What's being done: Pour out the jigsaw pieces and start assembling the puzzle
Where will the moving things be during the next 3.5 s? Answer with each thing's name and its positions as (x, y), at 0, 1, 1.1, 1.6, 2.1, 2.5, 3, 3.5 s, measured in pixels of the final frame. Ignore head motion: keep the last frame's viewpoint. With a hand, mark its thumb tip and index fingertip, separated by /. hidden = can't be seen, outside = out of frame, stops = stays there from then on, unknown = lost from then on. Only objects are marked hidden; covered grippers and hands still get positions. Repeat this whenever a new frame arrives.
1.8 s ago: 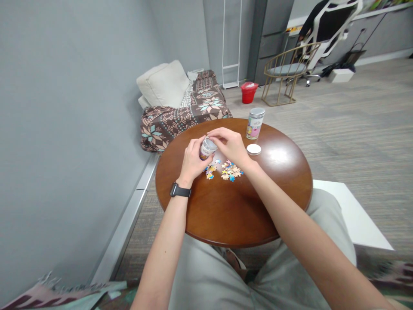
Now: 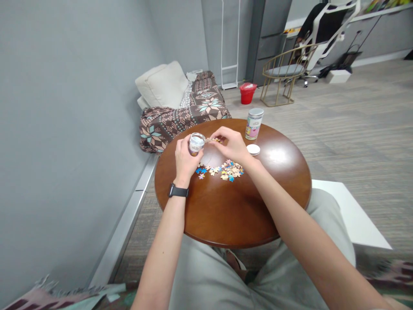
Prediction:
open blue puzzle can: (196, 144) (204, 146) (204, 146) (205, 147) (200, 146) (200, 143) (201, 144) (202, 146)
left hand: (201, 150)/(194, 135) (207, 154)/(203, 137) (208, 154)/(204, 137) (208, 154)/(205, 137) (206, 151)/(198, 138) (204, 149)/(195, 137) (206, 150)/(194, 135) (209, 152)/(194, 135)
right hand: (210, 143)/(209, 143) (213, 142)/(208, 145) (212, 142)/(207, 144) (210, 144)/(203, 141) (219, 140)/(211, 134) (219, 146)/(211, 139) (218, 149)/(210, 143) (217, 149)/(209, 144)

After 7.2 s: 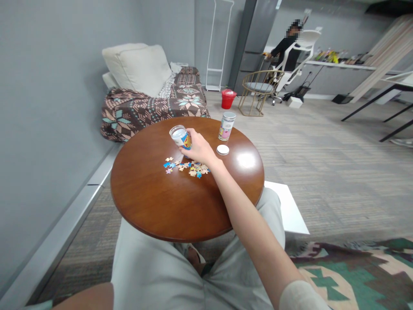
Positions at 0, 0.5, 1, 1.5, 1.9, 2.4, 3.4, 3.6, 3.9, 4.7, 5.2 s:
open blue puzzle can: (181, 139) (181, 139) (186, 133) (174, 134) (166, 130) (166, 130) (166, 131) (167, 131) (167, 132) (178, 137) (182, 141)
bunch of jigsaw pieces: hidden hidden hidden (176, 167) (174, 166) (170, 165) (190, 166) (189, 166) (190, 168) (193, 129) (188, 137)
right hand: (181, 148)/(182, 133) (181, 148)/(183, 133) (183, 144)/(186, 126) (179, 154)/(177, 142) (170, 172)/(163, 167) (172, 166)/(164, 166) (188, 175)/(183, 168) (190, 175)/(184, 170) (189, 174)/(184, 173) (190, 132)/(188, 128) (187, 138)/(184, 138)

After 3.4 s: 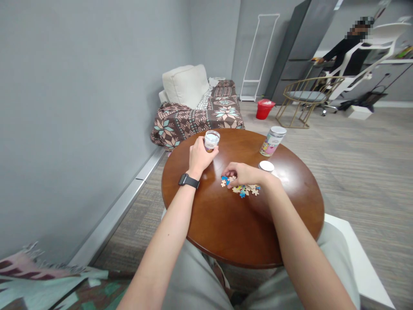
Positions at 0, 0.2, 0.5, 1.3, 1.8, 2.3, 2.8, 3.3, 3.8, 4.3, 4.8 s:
open blue puzzle can: (211, 141) (212, 141) (212, 142) (222, 148) (225, 152) (228, 153) (214, 146) (216, 148) (217, 148) (217, 149) (223, 148)
bunch of jigsaw pieces: (230, 177) (229, 178) (230, 180) (240, 142) (233, 149) hidden hidden hidden hidden hidden hidden
bunch of jigsaw pieces: hidden hidden hidden (223, 184) (223, 184) (223, 184) (223, 184) (223, 183) (216, 184) (219, 187) (234, 143)
left hand: (215, 148)/(209, 142) (216, 148)/(209, 143) (216, 148)/(210, 143) (224, 156)/(220, 146) (228, 161)/(226, 148) (231, 162)/(229, 150) (220, 146)/(212, 145) (221, 149)/(214, 145) (222, 149)/(214, 145) (222, 149)/(214, 146) (225, 156)/(222, 146)
right hand: (227, 187)/(223, 178) (230, 186)/(223, 180) (229, 186)/(224, 184) (238, 144)/(235, 141) (233, 150)/(229, 150) (232, 147)/(232, 147) (227, 163)/(225, 160) (222, 189)/(221, 186) (219, 190)/(210, 185) (220, 188)/(218, 189) (235, 144)/(232, 145)

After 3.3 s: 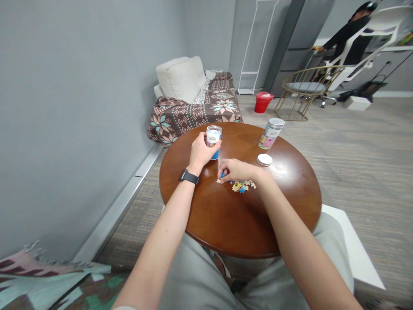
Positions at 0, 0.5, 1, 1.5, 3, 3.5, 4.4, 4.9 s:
open blue puzzle can: (214, 142) (214, 143) (214, 143) (221, 142) (220, 142) (224, 143) stops
bunch of jigsaw pieces: (221, 177) (214, 179) (217, 181) (232, 136) hidden hidden hidden hidden
left hand: (219, 143)/(211, 139) (219, 143)/(211, 139) (219, 143)/(211, 140) (222, 150)/(219, 140) (223, 149)/(218, 142) (226, 152)/(222, 142) stops
right hand: (221, 183)/(219, 180) (218, 185)/(208, 179) (218, 182)/(216, 183) (233, 137)/(229, 138) (234, 168)/(231, 169) (237, 143)/(235, 139) (227, 177)/(225, 166) (226, 163)/(225, 164)

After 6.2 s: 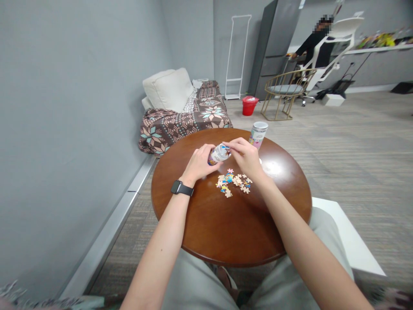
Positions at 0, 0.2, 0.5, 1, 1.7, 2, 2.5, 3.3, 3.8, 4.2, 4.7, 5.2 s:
bunch of jigsaw pieces: hidden hidden (223, 179) (223, 179) (220, 177) (229, 146) hidden hidden hidden hidden hidden hidden
bunch of jigsaw pieces: hidden hidden hidden hidden hidden (221, 187) (221, 187) (218, 187) (219, 184) (222, 185) (224, 183) (228, 148)
left hand: (221, 163)/(217, 151) (220, 163)/(217, 151) (220, 162)/(217, 151) (215, 154)/(207, 148) (216, 155)/(208, 149) (219, 161)/(214, 151) (219, 160)/(214, 149) (215, 156)/(209, 147) (216, 157)/(209, 148) (216, 157)/(210, 148) (216, 157)/(210, 147) (220, 162)/(215, 150)
right hand: (229, 148)/(219, 144) (229, 148)/(219, 145) (231, 148)/(223, 146) (221, 187)/(217, 179) (219, 181)/(217, 179) (226, 146)/(229, 143) (228, 150)/(229, 150) (222, 192)/(212, 185) (221, 190)/(213, 185) (222, 190)/(218, 190) (223, 189)/(220, 190) (225, 148)/(227, 148)

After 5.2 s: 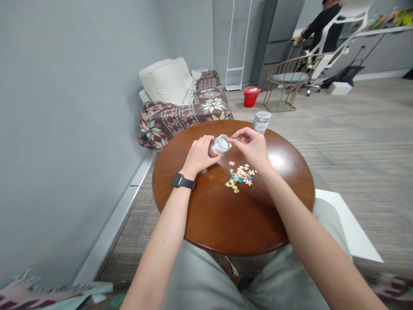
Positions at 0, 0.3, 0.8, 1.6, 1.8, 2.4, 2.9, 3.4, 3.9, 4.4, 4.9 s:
bunch of jigsaw pieces: (236, 173) (236, 173) (234, 171) (232, 144) (232, 141) (228, 142) hidden hidden hidden hidden hidden
left hand: (221, 155)/(216, 143) (222, 156)/(218, 144) (218, 151)/(211, 140) (220, 153)/(214, 142) (222, 156)/(217, 144) (224, 158)/(220, 145) (222, 154)/(215, 139) (216, 148)/(210, 128) (219, 151)/(216, 138) stops
right hand: (226, 140)/(229, 140) (227, 138)/(225, 140) (233, 184)/(229, 171) (228, 152)/(229, 150) (232, 141)/(232, 142) (230, 144)/(225, 143) (233, 143)/(230, 142) (229, 177)/(225, 167) (230, 173)/(226, 174) (229, 189)/(220, 175) (229, 183)/(224, 177)

